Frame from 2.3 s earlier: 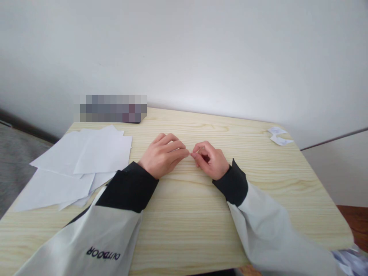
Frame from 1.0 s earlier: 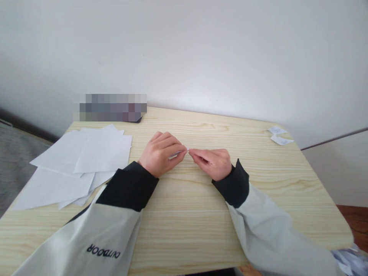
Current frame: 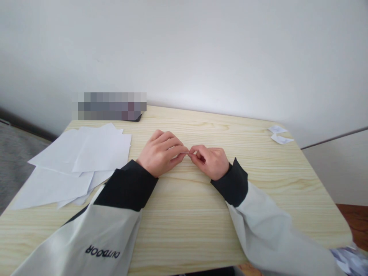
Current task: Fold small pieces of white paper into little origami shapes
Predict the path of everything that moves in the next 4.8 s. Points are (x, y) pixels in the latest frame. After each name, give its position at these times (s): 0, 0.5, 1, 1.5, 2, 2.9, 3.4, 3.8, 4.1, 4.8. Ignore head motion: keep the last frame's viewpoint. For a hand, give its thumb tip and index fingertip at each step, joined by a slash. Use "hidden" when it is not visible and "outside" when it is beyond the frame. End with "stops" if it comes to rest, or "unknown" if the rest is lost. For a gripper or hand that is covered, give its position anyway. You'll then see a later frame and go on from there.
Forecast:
small folded white paper: (175, 156) (175, 156) (177, 153) (174, 148) (176, 146) (182, 145) (175, 153) (175, 163) (174, 160) (175, 160)
left hand: (185, 151)/(186, 152) (185, 151)/(185, 153) (187, 151)/(186, 151) (184, 150)/(191, 151) (178, 147)/(190, 147) (183, 148)/(186, 141) (188, 152)/(187, 153) (190, 155)/(190, 157) (190, 153)/(189, 159) (191, 154)/(189, 162)
right hand: (190, 154)/(190, 152) (193, 153)/(190, 153) (190, 153)/(191, 147) (192, 153)/(191, 151) (193, 151)/(192, 151) (196, 149)/(195, 146) (193, 153)/(194, 152) (193, 155)/(193, 155) (192, 156)/(192, 156) (196, 160)/(188, 160)

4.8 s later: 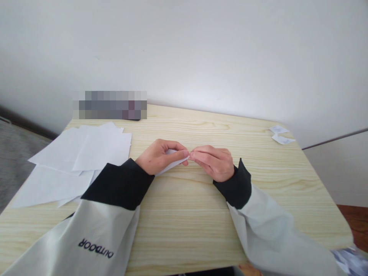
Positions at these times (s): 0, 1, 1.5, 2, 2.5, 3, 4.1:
small folded white paper: (174, 159) (175, 155) (187, 144) (193, 149) (196, 149) (197, 149) (199, 149)
left hand: (190, 153)/(188, 161) (190, 155)/(188, 157) (186, 151)/(182, 148) (183, 146)/(178, 144) (184, 147)/(182, 145) (181, 144)/(181, 147) (185, 146)/(183, 145)
right hand: (195, 159)/(187, 159) (195, 156)/(194, 162) (200, 147)/(199, 140) (195, 154)/(193, 150) (195, 152)/(192, 151) (196, 150)/(193, 151) (194, 152)/(195, 149)

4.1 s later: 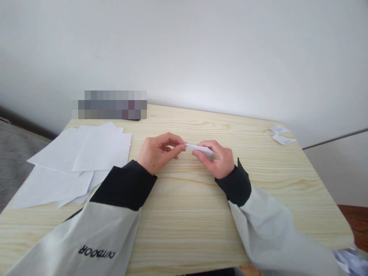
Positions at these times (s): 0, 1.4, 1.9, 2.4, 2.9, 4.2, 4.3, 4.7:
small folded white paper: (201, 150) (202, 159) (202, 159) (203, 160) (202, 156) stops
left hand: (187, 146)/(184, 145) (191, 150)/(189, 157) (188, 148)/(186, 154) (190, 151)/(188, 157) (188, 152)/(187, 151) stops
right hand: (196, 152)/(197, 149) (192, 156)/(193, 156) (193, 157)/(191, 151) (194, 156)/(192, 155) (194, 155)/(196, 152) (195, 153)/(192, 155) stops

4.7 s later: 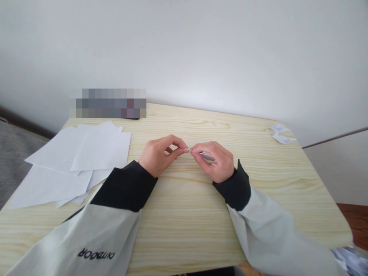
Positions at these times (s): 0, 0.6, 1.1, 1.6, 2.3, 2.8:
small folded white paper: (205, 156) (206, 156) (206, 156) (207, 157) (205, 156) (197, 144)
left hand: (187, 150)/(185, 150) (187, 150)/(188, 152) (189, 152)/(189, 152) (191, 152)/(190, 155) (187, 150)/(185, 152) (184, 141)/(181, 144)
right hand: (196, 153)/(193, 155) (196, 152)/(192, 153) (195, 153)/(193, 153) (196, 154)/(192, 156) (194, 153)/(191, 154) (197, 147)/(197, 142)

